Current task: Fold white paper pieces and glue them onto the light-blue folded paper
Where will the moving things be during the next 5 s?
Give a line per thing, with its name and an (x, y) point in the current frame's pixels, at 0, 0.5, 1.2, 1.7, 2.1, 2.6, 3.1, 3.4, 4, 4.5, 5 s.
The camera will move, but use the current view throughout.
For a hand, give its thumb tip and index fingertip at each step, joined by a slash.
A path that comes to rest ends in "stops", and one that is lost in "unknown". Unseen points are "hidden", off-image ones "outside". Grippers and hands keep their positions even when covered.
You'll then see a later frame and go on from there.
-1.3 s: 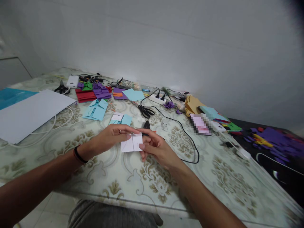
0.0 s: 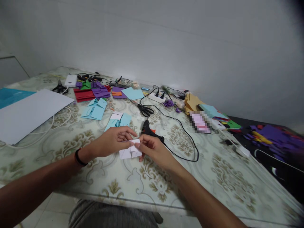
small folded white paper: (130, 151) (131, 151) (130, 152) (132, 146) (131, 144) (130, 145) (127, 149) (128, 149) (129, 149) (134, 150) (137, 146)
left hand: (134, 144)/(136, 138) (135, 144)/(136, 141) (132, 145)/(128, 149) (134, 144)/(129, 148) (131, 145)/(125, 148) (131, 148)/(129, 151) (130, 145)/(132, 147) (129, 147)/(132, 149) (133, 146)/(134, 147) (131, 148)/(130, 149) (131, 145)/(130, 146)
right hand: (134, 144)/(139, 149) (133, 145)/(138, 149) (136, 141)/(137, 149) (135, 144)/(139, 149) (133, 148)/(139, 153) (135, 145)/(137, 149) (134, 147)/(137, 150) (137, 149)/(139, 151) (138, 148)/(138, 150) (140, 148)/(139, 149) (138, 143)/(138, 144)

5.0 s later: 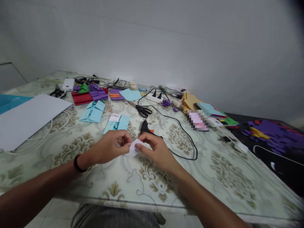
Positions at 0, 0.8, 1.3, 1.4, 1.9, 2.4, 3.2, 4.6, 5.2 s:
small folded white paper: (135, 147) (133, 151) (136, 144) (135, 145) (134, 150) (134, 151) (137, 148) (134, 152) (132, 154)
left hand: (129, 146)/(129, 147) (132, 145)/(129, 150) (135, 146)/(130, 149) (133, 147)/(128, 150) (133, 145)/(127, 154) (134, 145)/(126, 153) (135, 145)/(131, 151) (131, 147)/(128, 153) (132, 146)/(126, 155)
right hand: (136, 144)/(136, 145) (132, 152)/(136, 155) (133, 147)/(137, 151) (135, 145)/(137, 150) (134, 148)/(139, 153) (134, 148)/(138, 154) (140, 139)/(140, 148) (134, 151)/(140, 155) (135, 147)/(139, 153)

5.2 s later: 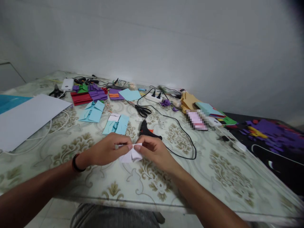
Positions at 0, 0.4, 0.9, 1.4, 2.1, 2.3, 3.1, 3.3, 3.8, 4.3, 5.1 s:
small folded white paper: (132, 154) (130, 153) (129, 140) (123, 131) (118, 125) (117, 123) (117, 125) (117, 125) (117, 125) (117, 124) (118, 126)
black hot glue gun: (147, 131) (147, 131) (147, 131) (146, 132) (153, 122) (152, 125) (145, 141) (145, 141) (145, 140) (147, 139) (148, 137)
left hand: (131, 146)/(125, 155) (129, 145)/(126, 153) (130, 141)/(128, 145) (129, 136)/(125, 131) (122, 128)/(119, 125) stops
right hand: (134, 147)/(138, 152) (135, 144)/(138, 149) (134, 143)/(137, 145) (150, 136)/(152, 132) (152, 129)/(152, 126) unknown

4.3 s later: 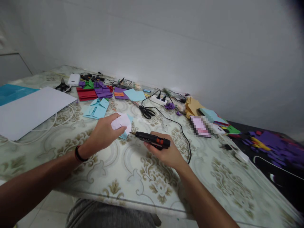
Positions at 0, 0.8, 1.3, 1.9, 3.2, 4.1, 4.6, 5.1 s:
small folded white paper: (122, 123) (123, 125) (124, 126) (126, 127) (125, 126) (124, 124) (124, 126) (125, 129)
left hand: (125, 126)/(122, 125) (125, 128)/(123, 125) (126, 128)/(125, 126) (125, 126)/(127, 128) (124, 124)/(129, 124) (123, 122)/(127, 121) (124, 124)/(127, 124) (126, 127)/(127, 130)

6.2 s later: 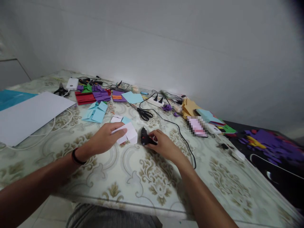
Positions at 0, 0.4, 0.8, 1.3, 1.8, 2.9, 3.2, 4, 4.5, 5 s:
small folded white paper: (126, 134) (133, 141) (135, 144) (136, 143) (134, 144) (132, 151) (131, 151) (133, 158) (134, 152) (137, 157)
left hand: (128, 129)/(124, 140) (133, 135)/(133, 146) (134, 139)/(132, 151) (136, 146)/(131, 152) (133, 146)/(128, 150) (135, 149)/(132, 152) (135, 147)/(133, 150) (133, 138)/(130, 142) (133, 135)/(123, 145) (136, 152)/(131, 157)
right hand: (147, 143)/(149, 138) (138, 150)/(140, 146) (138, 148)/(142, 150) (137, 147)/(145, 150) (137, 147)/(142, 150) (138, 146)/(141, 149) (136, 148)/(141, 151) (137, 150)/(141, 154) (139, 144)/(143, 149) (137, 148)/(140, 151)

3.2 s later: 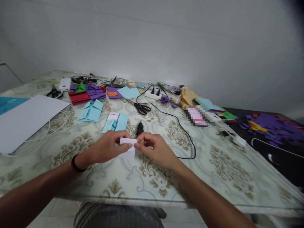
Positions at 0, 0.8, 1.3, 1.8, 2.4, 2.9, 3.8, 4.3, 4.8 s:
small folded white paper: (128, 148) (130, 154) (130, 149) (134, 153) (135, 153) (133, 151) (135, 149) (132, 150) (131, 148)
left hand: (132, 144)/(130, 147) (129, 135)/(127, 138) (129, 132)/(119, 143) (133, 148)/(128, 154) (134, 148)/(132, 153) (132, 147)/(130, 151) (133, 145)/(123, 152) (130, 137)/(127, 143) (132, 147)/(128, 151)
right hand: (132, 145)/(138, 147) (134, 147)/(138, 150) (135, 140)/(140, 145) (133, 145)/(136, 147) (137, 151)/(139, 151) (137, 151)/(139, 151) (134, 146)/(139, 151) (131, 150)/(143, 154) (133, 147)/(139, 150)

